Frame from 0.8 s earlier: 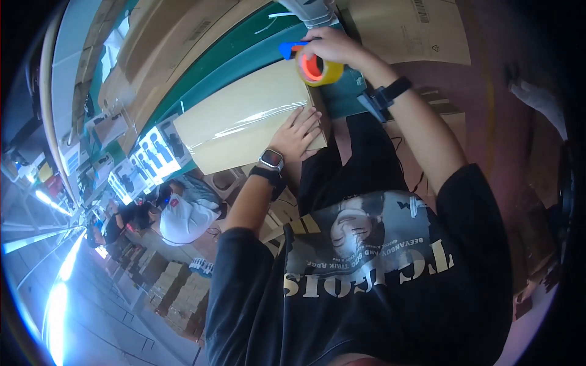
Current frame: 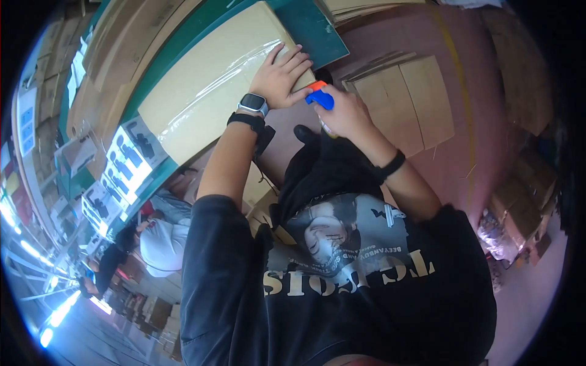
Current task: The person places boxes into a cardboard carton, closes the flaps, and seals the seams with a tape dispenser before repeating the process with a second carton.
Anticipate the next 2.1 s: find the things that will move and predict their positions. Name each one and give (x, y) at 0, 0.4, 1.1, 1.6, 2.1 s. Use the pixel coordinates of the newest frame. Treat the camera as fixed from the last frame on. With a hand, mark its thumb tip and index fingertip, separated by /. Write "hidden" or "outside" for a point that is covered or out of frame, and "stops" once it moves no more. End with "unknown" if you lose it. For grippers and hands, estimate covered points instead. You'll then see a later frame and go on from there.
long brown cardboard carton: (224, 84) (223, 80) (229, 99) (241, 106) (252, 96)
blue and orange tape dispenser: (323, 102) (341, 126) (269, 21) (303, 42) (282, 3)
left hand: (308, 89)/(311, 61) (318, 72)/(308, 58) (198, 135)/(198, 140) (266, 56)/(225, 49) (274, 55)/(236, 45)
right hand: (319, 108)/(325, 92) (339, 125)/(343, 116) (282, 18)/(268, 18) (309, 40)/(288, 16) (272, 3)/(263, 3)

